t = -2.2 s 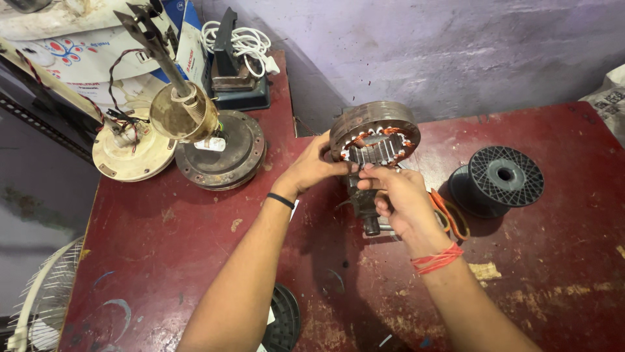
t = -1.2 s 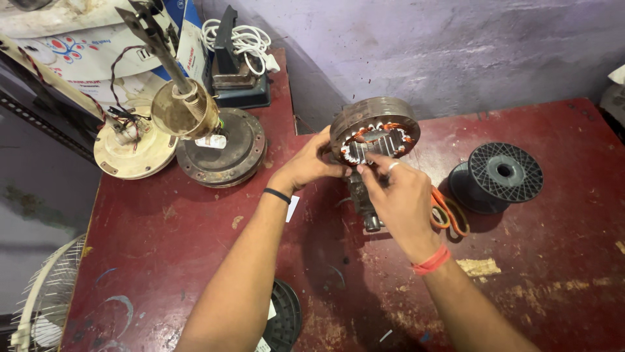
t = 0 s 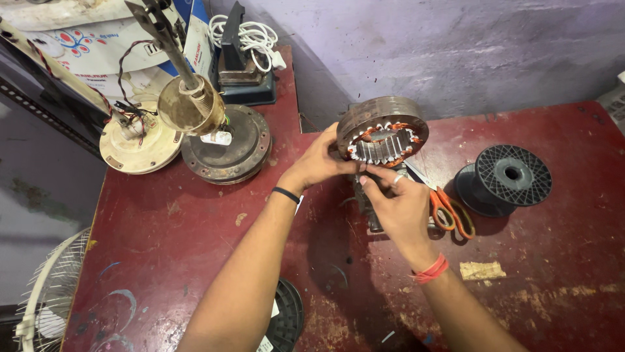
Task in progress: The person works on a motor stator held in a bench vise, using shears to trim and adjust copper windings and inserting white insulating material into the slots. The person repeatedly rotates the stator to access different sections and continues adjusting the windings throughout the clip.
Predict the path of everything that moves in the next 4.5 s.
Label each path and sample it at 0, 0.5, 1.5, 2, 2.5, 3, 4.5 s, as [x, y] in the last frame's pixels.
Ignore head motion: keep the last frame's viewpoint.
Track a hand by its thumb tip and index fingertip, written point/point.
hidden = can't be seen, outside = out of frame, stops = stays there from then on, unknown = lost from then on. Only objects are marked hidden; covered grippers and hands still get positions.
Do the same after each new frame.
right hand: [365, 178]/[370, 164] [401, 162]/[458, 137] [377, 162]/[399, 100] [375, 162]/[381, 129] [376, 167]/[379, 136] [395, 158]/[401, 124] [376, 164]/[387, 129]

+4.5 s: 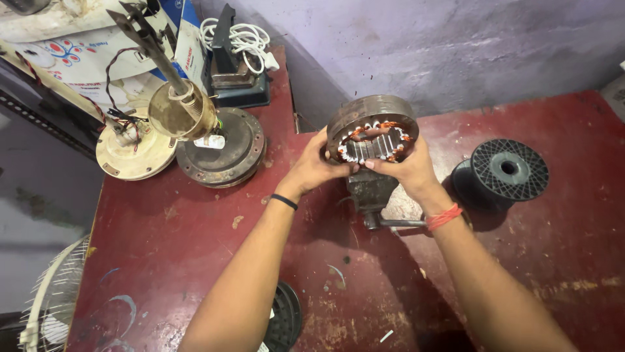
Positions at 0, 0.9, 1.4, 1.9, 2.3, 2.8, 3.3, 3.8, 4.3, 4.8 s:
left hand: [357, 171]/[354, 130] [354, 172]/[354, 126] [353, 170]/[352, 128] [352, 172]/[352, 131] [353, 174]/[353, 134] [352, 175]/[355, 134] [353, 176]/[356, 133] [363, 185]/[355, 124] [359, 178]/[353, 125] [354, 178]/[351, 125]
right hand: [368, 164]/[377, 129] [369, 169]/[370, 135] [372, 170]/[372, 131] [346, 208]/[343, 208] [317, 197]/[317, 189] [320, 278]/[319, 284] [349, 205]/[355, 210] [329, 217]/[336, 221] [371, 172]/[376, 166] [364, 179]/[360, 170]

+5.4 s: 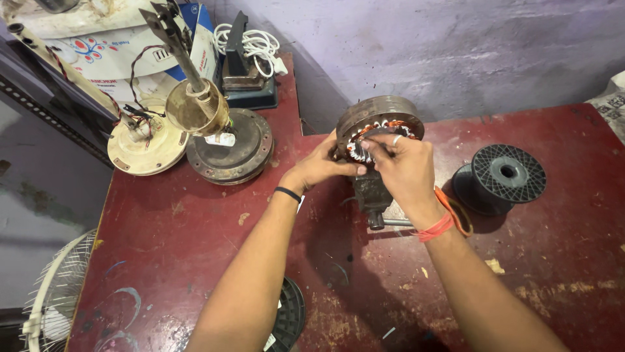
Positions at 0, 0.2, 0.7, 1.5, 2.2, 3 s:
left hand: [361, 171]/[359, 126] [362, 169]/[359, 126] [361, 165]/[358, 121] [359, 167]/[361, 124] [359, 166]/[362, 142] [362, 163]/[362, 141]
right hand: [365, 142]/[366, 137] [366, 139]/[366, 132] [385, 159]/[386, 152] [371, 143]/[367, 132] [376, 156]/[376, 148] [376, 169]/[378, 160]

